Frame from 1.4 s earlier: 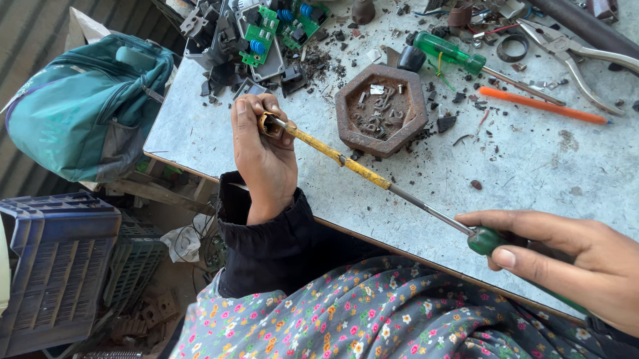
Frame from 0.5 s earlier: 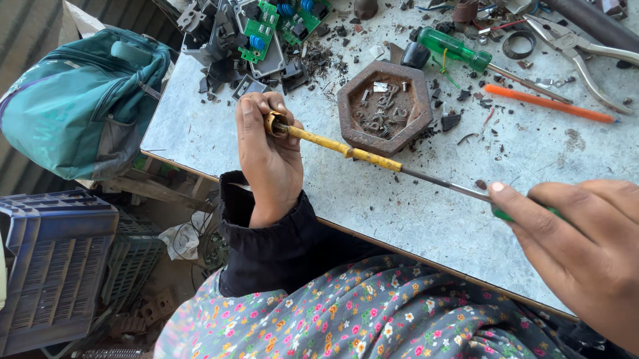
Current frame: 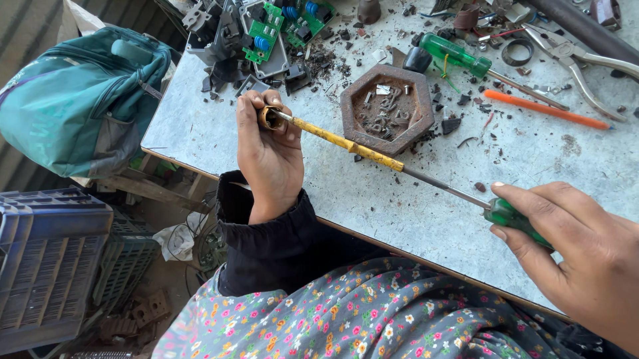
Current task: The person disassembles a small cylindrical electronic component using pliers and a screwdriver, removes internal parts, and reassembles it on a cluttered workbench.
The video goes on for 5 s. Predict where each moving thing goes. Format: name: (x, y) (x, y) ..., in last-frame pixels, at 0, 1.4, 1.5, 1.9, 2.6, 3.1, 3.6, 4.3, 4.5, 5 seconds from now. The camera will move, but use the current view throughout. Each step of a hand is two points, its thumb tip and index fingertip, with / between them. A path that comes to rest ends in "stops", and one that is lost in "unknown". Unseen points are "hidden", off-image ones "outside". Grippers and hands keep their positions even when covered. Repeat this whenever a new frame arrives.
long screwdriver with green handle and yellow-wrapped shaft: (421, 177) (424, 170) (427, 170) (429, 166) (418, 195) (415, 196) (421, 187) (419, 190) (416, 187) (419, 180)
brass socket sleeve: (270, 118) (271, 117) (272, 118) (271, 120) (261, 132) (262, 131) (267, 130) (268, 127) (265, 127) (269, 123)
left hand: (239, 103)/(258, 107) (238, 101)/(256, 107) (239, 102)/(258, 108) (241, 100)/(260, 109) (218, 106)/(246, 122) (217, 111)/(247, 122) (224, 112)/(253, 119) (225, 108)/(254, 116) (224, 106)/(250, 115) (234, 104)/(256, 113)
right hand: (501, 232)/(503, 190) (508, 230)/(505, 189) (510, 225)/(508, 184) (538, 219)/(502, 191) (517, 239)/(497, 202) (511, 240)/(494, 205) (502, 232)/(502, 191) (500, 237)/(492, 198) (502, 240)/(496, 199) (519, 234)/(492, 197)

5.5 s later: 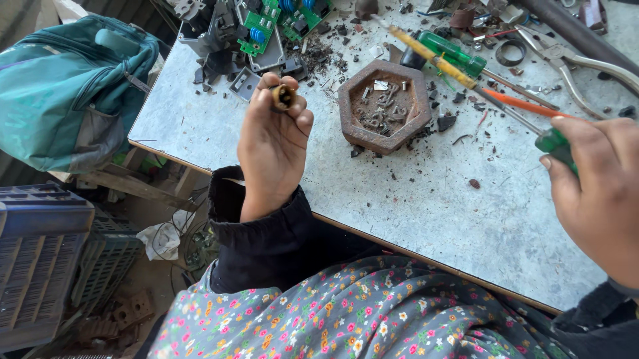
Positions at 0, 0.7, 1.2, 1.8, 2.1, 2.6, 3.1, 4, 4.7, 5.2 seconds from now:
long screwdriver with green handle and yellow-wrapped shaft: (489, 99) (513, 101) (506, 85) stops
brass socket sleeve: (282, 97) (370, 115) (358, 132) (390, 141) (392, 142) (399, 97) (370, 82) stops
black cylindrical socket body: (280, 99) (355, 117) (343, 122) (373, 138) (376, 139) (366, 122) (379, 138) (396, 130) (394, 134) (400, 142)
left hand: (261, 94)/(273, 79) (359, 125)/(368, 92) (331, 129)/(349, 97) (369, 156)/(372, 121) (373, 156)/(374, 122) (350, 127)/(371, 98) (373, 156)/(381, 118) (380, 147)/(379, 112) (376, 137)/(376, 124) (384, 143)/(381, 129)
right hand: (549, 160)/(563, 137) (541, 167)/(558, 118) (464, 192)/(476, 146) (391, 163)/(388, 128) (405, 163)/(392, 137) (408, 122)/(400, 79) (395, 157)/(393, 137) (416, 141)/(409, 133) (413, 147)/(417, 133) (416, 148)/(420, 134)

